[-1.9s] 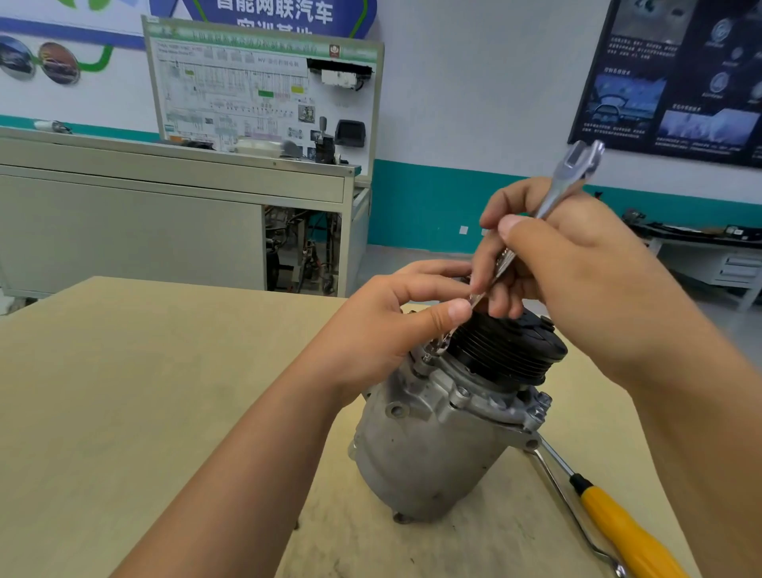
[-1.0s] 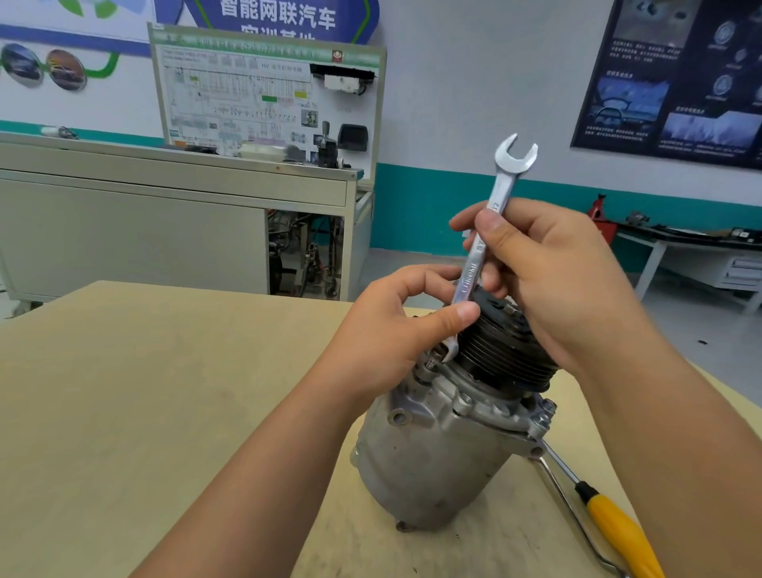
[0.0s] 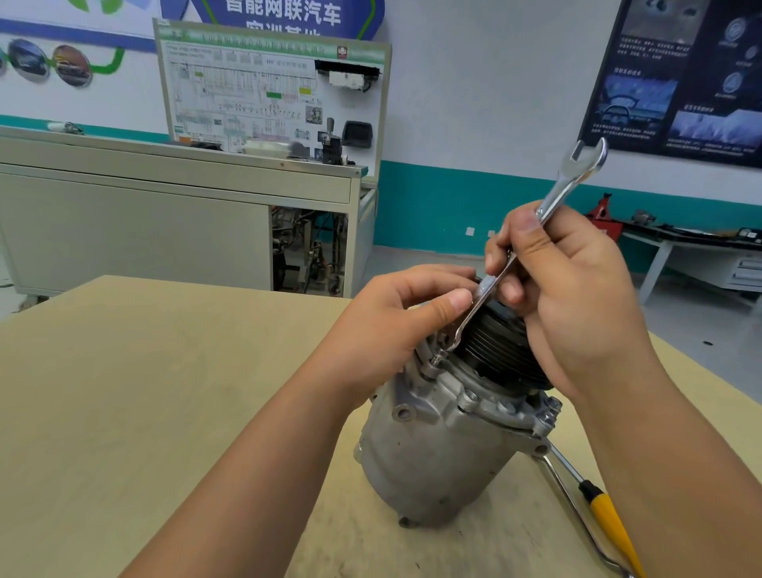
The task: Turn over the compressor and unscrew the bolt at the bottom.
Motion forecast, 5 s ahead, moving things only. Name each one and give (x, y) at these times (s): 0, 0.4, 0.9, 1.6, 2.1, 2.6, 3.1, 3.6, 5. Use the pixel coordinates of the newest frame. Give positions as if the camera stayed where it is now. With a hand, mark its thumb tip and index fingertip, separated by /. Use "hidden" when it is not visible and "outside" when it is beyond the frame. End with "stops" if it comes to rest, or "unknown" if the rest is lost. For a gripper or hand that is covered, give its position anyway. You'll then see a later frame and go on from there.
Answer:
silver combination wrench: (512, 260) (520, 263) (525, 267) (502, 259) (489, 245) (513, 250) (514, 258) (515, 254) (519, 253)
short flanged hex bolt: (436, 361) (436, 359) (439, 353) (436, 356) (439, 355) (442, 355) (438, 355) (440, 354) (446, 349)
left hand: (462, 298)/(483, 293) (471, 303)/(482, 308) (473, 293)/(489, 296) (491, 294)/(492, 302) (493, 283)/(496, 315) (487, 309)/(476, 309) (487, 313)/(497, 318) (446, 368)/(436, 350) (461, 361)/(441, 352)
right hand: (511, 206)/(497, 238) (526, 218)/(509, 245) (516, 225)/(502, 263) (489, 222)/(486, 247) (475, 216)/(474, 220) (497, 209)/(494, 236) (502, 225)/(487, 246) (505, 223)/(502, 234) (514, 216)/(508, 218)

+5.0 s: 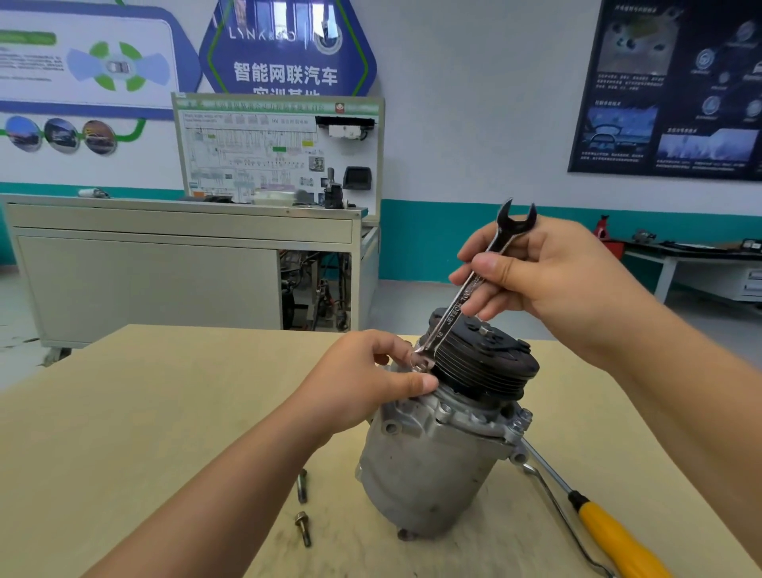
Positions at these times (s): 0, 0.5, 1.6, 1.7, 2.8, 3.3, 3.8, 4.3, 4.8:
silver combination wrench: (472, 286) (514, 255) (514, 276) (522, 277) (452, 275) (443, 281) (451, 278) stops
short flanged hex bolt: (421, 368) hidden (294, 523) (283, 533) (263, 545) stops
left hand: (440, 380)/(423, 373) (439, 374)/(418, 366) (301, 498)/(297, 508) (294, 504)/(290, 510) (366, 347)/(374, 347) (390, 322)/(415, 313) (416, 311)/(432, 316) (420, 316)/(434, 320) (420, 318)/(430, 321)
right hand: (466, 257)/(459, 260) (530, 214)/(541, 206) (549, 218)/(548, 226) (560, 213)/(556, 223) (472, 226)/(461, 233) (457, 227)/(445, 233) (470, 231)/(458, 239) (457, 221)/(460, 230) (459, 224)/(459, 235)

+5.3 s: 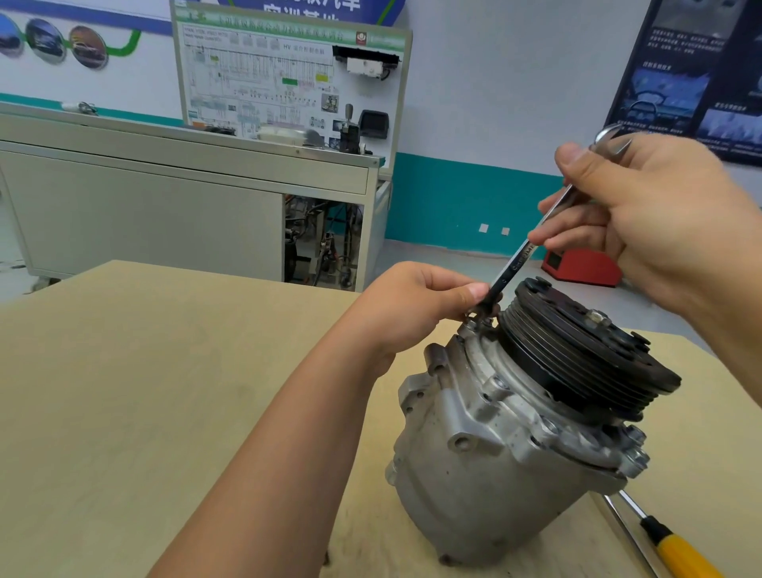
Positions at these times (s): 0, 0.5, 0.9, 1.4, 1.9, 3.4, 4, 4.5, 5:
silver combination wrench: (542, 229) (525, 221) (509, 219) (535, 228) (551, 237) (539, 224) (544, 233) (520, 227) (526, 222)
left hand: (486, 288)/(499, 299) (483, 293)/(494, 301) (476, 295)/(488, 298) (489, 272)/(515, 284) (535, 238)/(569, 277) (519, 265)/(545, 275) (527, 250)/(560, 275) (519, 250)/(532, 268) (518, 249)/(552, 267)
right hand: (555, 142)/(561, 170) (519, 132)/(543, 161) (496, 132)/(512, 159) (546, 160)/(524, 169) (587, 186)/(591, 191) (562, 165)/(542, 185) (559, 180)/(546, 181) (514, 166)/(513, 172) (543, 167)/(531, 169)

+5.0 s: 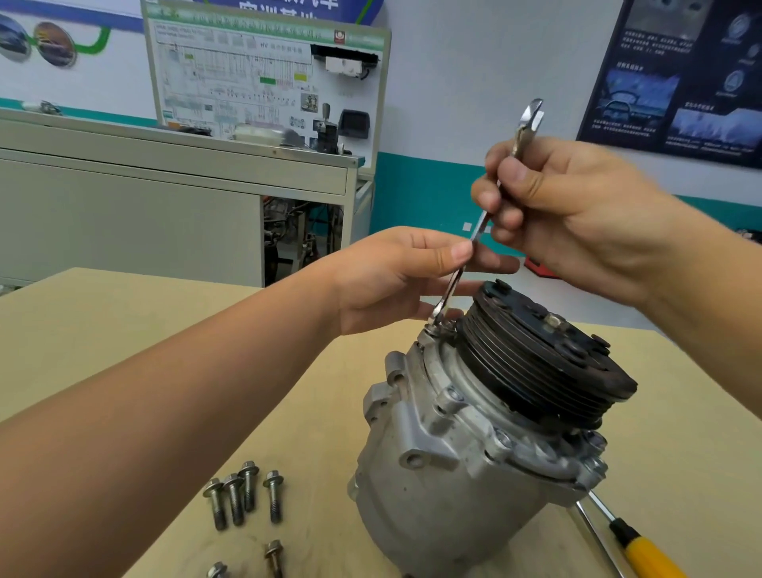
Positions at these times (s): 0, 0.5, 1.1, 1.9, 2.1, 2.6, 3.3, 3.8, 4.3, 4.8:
silver combination wrench: (481, 224) (493, 221) (506, 232) (480, 219) (486, 224) (492, 219) (480, 228) (496, 225) (512, 231) (509, 237)
left hand: (476, 252)/(509, 270) (475, 269)/(482, 278) (489, 259)/(509, 273) (474, 258)/(470, 263) (475, 255)/(475, 264) (474, 258)/(484, 274) (475, 260)/(496, 281) (484, 249)/(502, 284) (490, 259)/(511, 287) (485, 270)/(509, 281)
right hand: (495, 166)/(484, 168) (505, 165)/(465, 178) (524, 176)/(520, 168) (472, 161)/(447, 171) (484, 168)/(463, 186) (503, 153)/(484, 181) (490, 156)/(479, 170) (509, 150)/(513, 160) (525, 169)/(528, 176) (520, 192)/(511, 195)

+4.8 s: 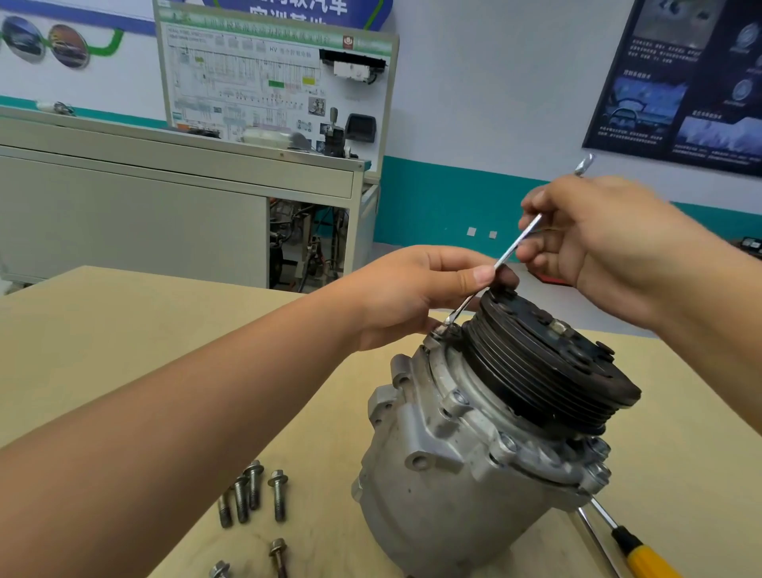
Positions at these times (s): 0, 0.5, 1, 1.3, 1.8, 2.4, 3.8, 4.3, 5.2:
silver combination wrench: (516, 244) (482, 226) (491, 222) (490, 226) (493, 225) (499, 224) (501, 225) (518, 237) (522, 246)
left hand: (492, 276)/(515, 287) (484, 279)/(461, 277) (485, 259)/(493, 280) (478, 261)/(488, 284) (480, 259)/(483, 277) (481, 253)/(486, 275) (481, 270)/(482, 286) (503, 282)/(475, 285) (515, 271)/(524, 285)
right hand: (527, 200)/(519, 203) (493, 165)/(481, 172) (501, 126)/(490, 167) (503, 126)/(491, 169) (510, 127)/(495, 168) (530, 128)/(512, 167) (507, 138)/(493, 190) (522, 204)/(508, 192) (533, 218)/(546, 232)

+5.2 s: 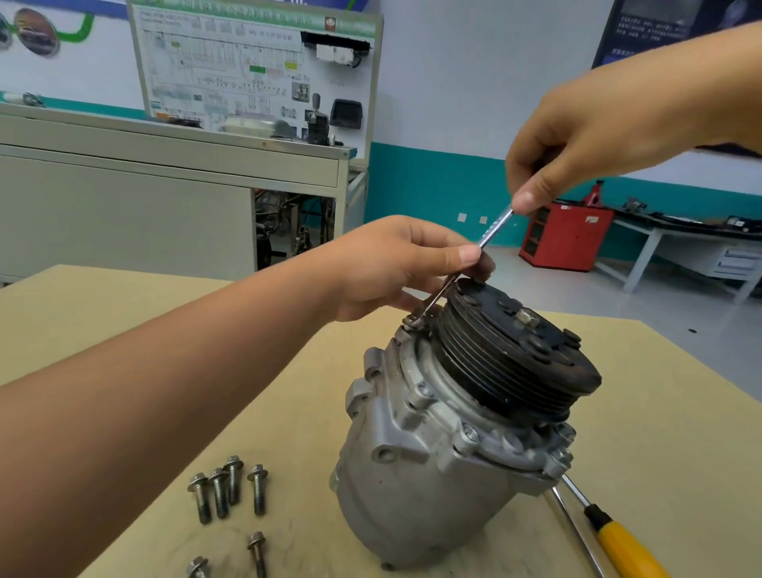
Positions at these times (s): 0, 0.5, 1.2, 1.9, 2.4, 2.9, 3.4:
silver combination wrench: (488, 236) (462, 218) (470, 213) (482, 227) (453, 221) (471, 218) (487, 221)
left hand: (482, 261)/(492, 275) (466, 252)/(445, 273) (471, 239)/(474, 272) (474, 254)/(480, 281) (454, 249)/(477, 267) (473, 232)/(485, 266) (488, 226)/(515, 271)
right hand: (495, 208)/(512, 221) (467, 200)/(476, 186) (461, 210)/(499, 178) (473, 227)/(484, 220) (436, 219)/(460, 207) (476, 231)/(470, 226) (466, 234)/(499, 237)

